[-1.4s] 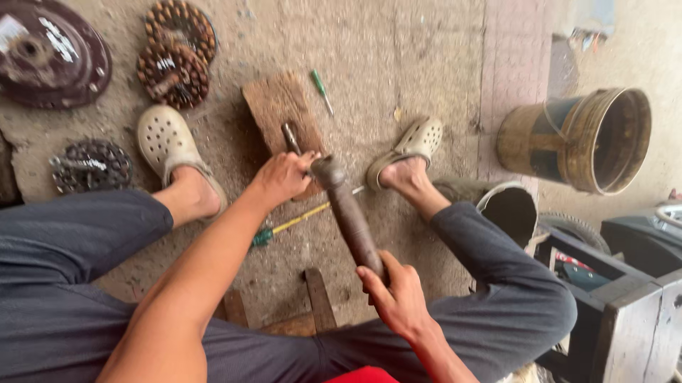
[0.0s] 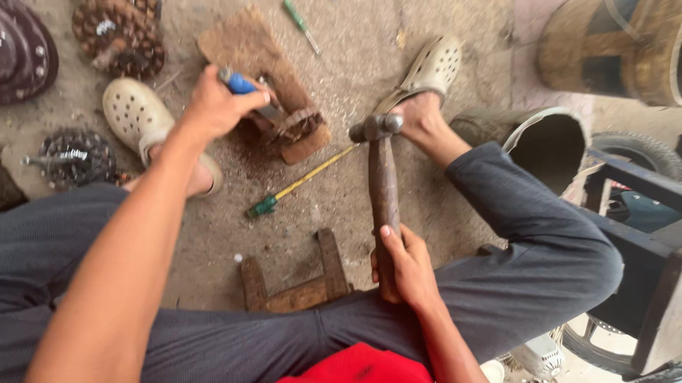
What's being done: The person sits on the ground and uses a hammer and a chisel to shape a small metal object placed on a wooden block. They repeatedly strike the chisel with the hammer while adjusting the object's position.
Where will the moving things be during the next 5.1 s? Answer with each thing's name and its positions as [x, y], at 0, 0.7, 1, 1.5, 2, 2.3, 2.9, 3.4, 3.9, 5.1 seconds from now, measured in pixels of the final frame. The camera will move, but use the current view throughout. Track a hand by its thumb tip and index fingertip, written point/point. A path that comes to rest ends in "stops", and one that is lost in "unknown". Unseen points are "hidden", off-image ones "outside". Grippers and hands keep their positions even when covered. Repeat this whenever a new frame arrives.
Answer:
ball-peen hammer with wooden handle: [384, 191] [382, 197] [367, 197] [359, 201] [346, 201] [358, 200] [387, 192] [361, 184] [367, 157] [367, 157]
chisel with blue grip: [248, 91] [306, 135] [300, 132] [307, 122] [305, 146] [307, 146] [219, 114] [306, 173] [341, 166] hidden
left hand: [270, 100]/[262, 97] [304, 131]/[300, 114] [301, 122]/[288, 101] [300, 127]/[288, 107] [302, 128]/[289, 110] [305, 134]/[289, 111] [232, 97]/[233, 101] [313, 168]/[306, 170] [318, 167]/[315, 164] [272, 142]/[270, 123]
right hand: [386, 229]/[375, 239] [386, 226]/[375, 237] [367, 246]/[375, 240] [354, 253]/[371, 244] [353, 248]/[367, 240] [364, 244]/[376, 243] [383, 210]/[377, 225] [355, 205]/[366, 197] [350, 171]/[348, 156] [311, 144]/[310, 141]

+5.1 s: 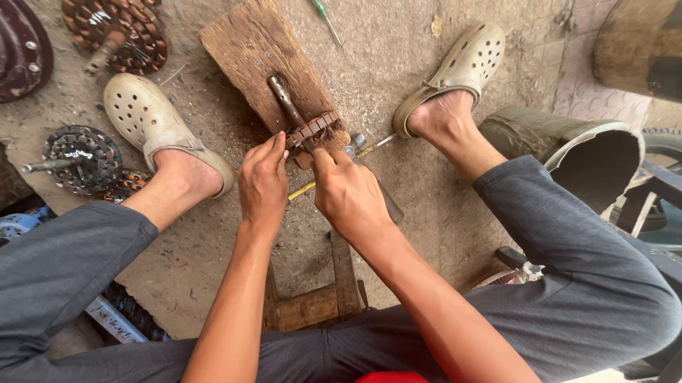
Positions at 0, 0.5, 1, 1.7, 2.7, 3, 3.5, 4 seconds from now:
ball-peen hammer with wooden handle: [386, 200] [386, 200] [369, 179] [401, 209] [370, 222] [388, 227] [365, 203] [409, 171]
chisel with blue grip: hidden hidden [325, 170] [324, 157] [329, 160] [332, 156] [296, 152] [249, 147]
rusty motor stator with shaft: [310, 130] [311, 139] [323, 129] [320, 141] stops
left hand: [283, 154]/[282, 134] [316, 160]/[295, 130] [330, 161]/[323, 131] [332, 154]/[321, 122] [335, 158]/[319, 123] [334, 149]/[318, 114] [335, 153]/[315, 115] [265, 140]/[262, 136]
right hand: [325, 168]/[324, 164] [306, 180]/[308, 171] [360, 192]/[392, 168] [411, 250]/[426, 241] [389, 255]/[417, 252] [401, 269]/[421, 260] [382, 236]/[396, 243] [402, 178]/[409, 193]

